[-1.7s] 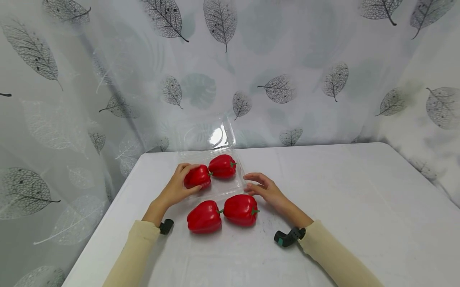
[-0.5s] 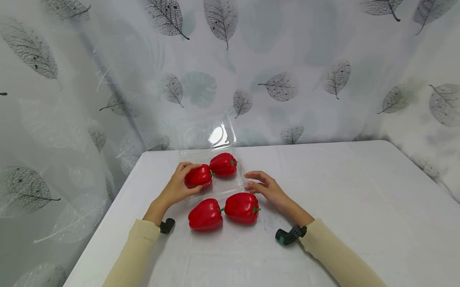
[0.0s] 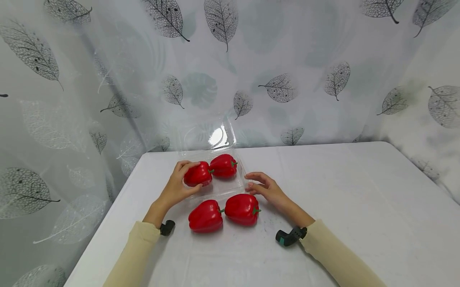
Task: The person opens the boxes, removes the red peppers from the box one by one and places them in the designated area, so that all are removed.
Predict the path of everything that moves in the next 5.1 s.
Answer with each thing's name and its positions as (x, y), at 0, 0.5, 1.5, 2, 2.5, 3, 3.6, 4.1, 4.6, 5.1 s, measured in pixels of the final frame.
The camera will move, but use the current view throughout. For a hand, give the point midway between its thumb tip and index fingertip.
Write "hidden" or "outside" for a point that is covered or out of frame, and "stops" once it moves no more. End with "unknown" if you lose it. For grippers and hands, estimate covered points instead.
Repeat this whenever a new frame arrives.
red bell pepper: (198, 174) (199, 175) (199, 176) (205, 176) (209, 178) (213, 180) (218, 183) (223, 187) (229, 191) (234, 197)
left hand: (202, 176) (203, 177) (204, 179) (209, 181) (214, 183) (218, 185) (222, 189) (227, 193) (233, 198) (237, 203)

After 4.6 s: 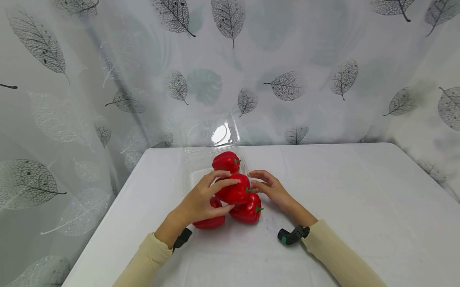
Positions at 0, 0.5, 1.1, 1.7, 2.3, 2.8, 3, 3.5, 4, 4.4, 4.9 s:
red bell pepper: (233, 189) (237, 194) (242, 199) (247, 206) (250, 213) (254, 220) (256, 223) (261, 232) (264, 240) stops
left hand: (236, 195) (241, 201) (246, 206) (251, 213) (254, 221) (257, 228) (259, 232) (264, 239) (267, 246) stops

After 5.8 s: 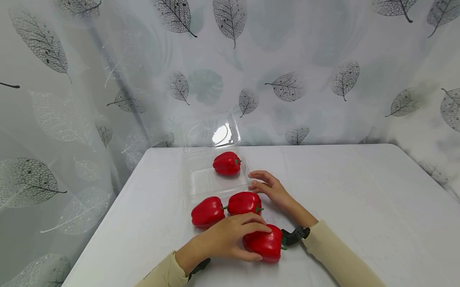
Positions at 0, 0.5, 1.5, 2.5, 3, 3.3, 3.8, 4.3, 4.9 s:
left hand: (267, 246) (267, 248) (267, 248) (265, 246) (265, 245) (264, 241) (255, 229) (247, 211) (243, 197)

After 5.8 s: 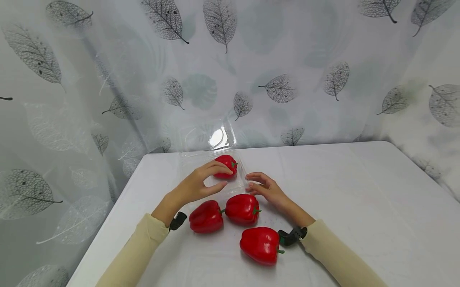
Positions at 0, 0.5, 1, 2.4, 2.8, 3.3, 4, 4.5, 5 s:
left hand: (231, 182) (230, 179) (230, 174) (229, 163) (229, 161) (230, 159) (229, 161) stops

